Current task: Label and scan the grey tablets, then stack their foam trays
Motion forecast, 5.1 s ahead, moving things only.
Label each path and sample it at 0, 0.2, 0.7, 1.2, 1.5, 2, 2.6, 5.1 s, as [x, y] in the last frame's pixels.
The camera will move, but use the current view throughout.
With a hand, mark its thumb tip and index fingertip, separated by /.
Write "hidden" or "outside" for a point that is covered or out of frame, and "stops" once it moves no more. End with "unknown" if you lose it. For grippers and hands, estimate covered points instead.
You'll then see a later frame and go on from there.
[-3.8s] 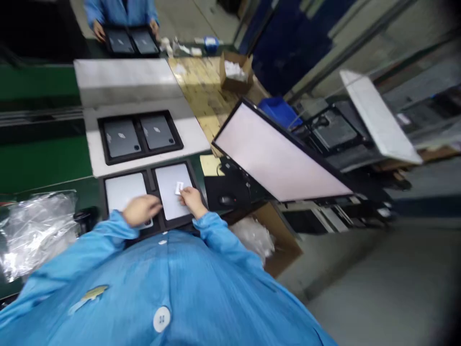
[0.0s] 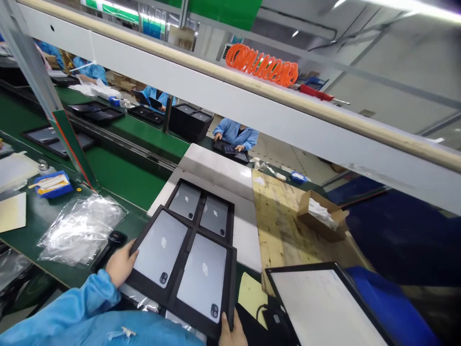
black foam tray with two tablets: [181, 266] [196, 233] [204, 208] [203, 205] [206, 203] stops
black barcode scanner: [114, 243] [114, 243] [116, 240] [118, 237] [119, 235] [122, 236] [138, 264] [134, 235]
left hand: [136, 249]/[137, 239] [155, 223]/[157, 215] [172, 198]/[168, 198] unknown
right hand: [226, 304]/[227, 298] [235, 272]/[236, 268] [229, 233]/[234, 231] [232, 233]/[239, 231] [216, 292]/[232, 284] [200, 312]/[213, 307] [203, 312]/[213, 306] [236, 345]/[249, 343]

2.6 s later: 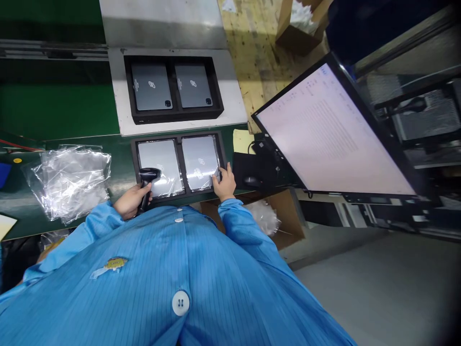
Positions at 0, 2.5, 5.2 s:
black barcode scanner: [148, 183] [125, 167] [112, 177]
left hand: [155, 183]/[150, 190] [143, 181]/[132, 179] unknown
right hand: [213, 176]/[218, 169] [240, 176]/[247, 170] [183, 180]/[181, 176]

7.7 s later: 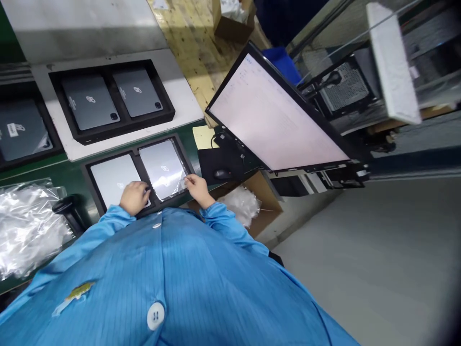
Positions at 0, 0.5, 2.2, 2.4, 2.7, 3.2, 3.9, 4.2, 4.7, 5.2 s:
small white barcode label: hidden hidden [166, 183] [166, 182] [165, 181] [162, 177] [162, 187] [163, 182] [164, 184] [176, 179]
clear plastic film: [166, 171] [167, 172] hidden [30, 232] hidden hidden hidden hidden hidden hidden
left hand: [153, 193]/[152, 189] [182, 186]/[177, 183] unknown
right hand: [185, 179]/[182, 181] [192, 171]/[190, 173] [170, 181]/[169, 180] [167, 184]/[168, 180] [168, 184]/[167, 177] [166, 185]/[162, 178] [165, 185]/[159, 180] [164, 184]/[161, 176] [166, 186]/[163, 179] [177, 177]/[179, 178]

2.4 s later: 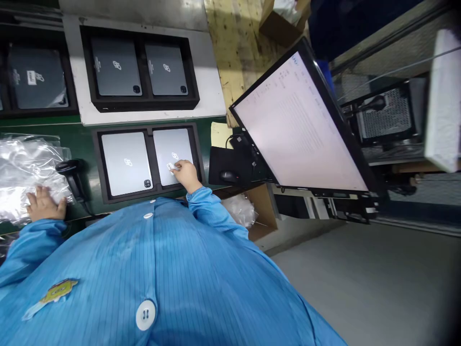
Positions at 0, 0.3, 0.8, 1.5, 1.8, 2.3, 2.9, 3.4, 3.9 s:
small white barcode label: [171, 168] [172, 166] [170, 162] [167, 171] [169, 167] [170, 169] [183, 167] [203, 163] hidden
left hand: [63, 193]/[45, 185] [67, 197]/[42, 187] [59, 183]/[19, 172] [165, 173]/[159, 171] [163, 174]/[158, 171] [169, 173]/[162, 172] [184, 172]/[177, 165] [199, 178]/[192, 171] [194, 170]/[192, 167]
right hand: [173, 170]/[174, 166] [173, 170]/[173, 164] [172, 171]/[169, 163] [171, 171]/[166, 164] [170, 169]/[169, 161] [171, 172]/[170, 164] [185, 165]/[187, 167] [201, 162]/[204, 164] [197, 158]/[197, 156]

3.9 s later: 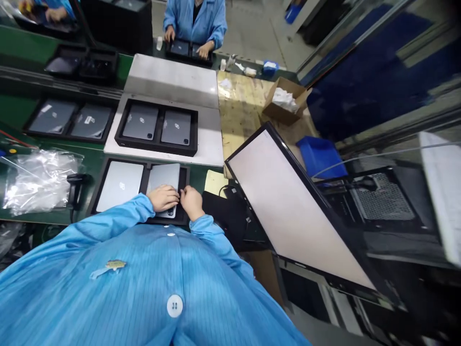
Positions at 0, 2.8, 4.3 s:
black foam tray with two tablets: [71, 119] [27, 67] [146, 191]
grey tablet: [164, 188] [177, 124] [177, 124]
clear plastic film: [53, 116] outside [125, 189]
left hand: [176, 206]/[178, 203] [20, 89]/[32, 88] [112, 194]/[107, 181]
right hand: [185, 195]/[188, 194] [132, 174]/[138, 173] [183, 197]/[193, 189]

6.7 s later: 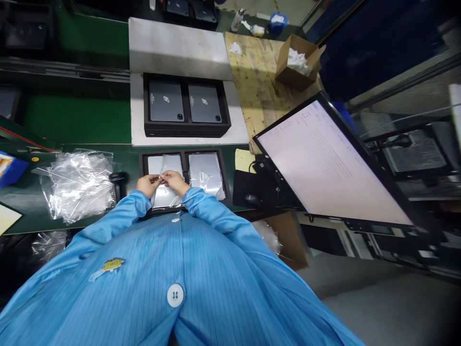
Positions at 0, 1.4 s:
clear plastic film: [168, 179] [176, 186]
left hand: [161, 180]/[161, 177] [166, 188]/[165, 187]
right hand: [159, 176]/[160, 178] [183, 175]/[183, 177]

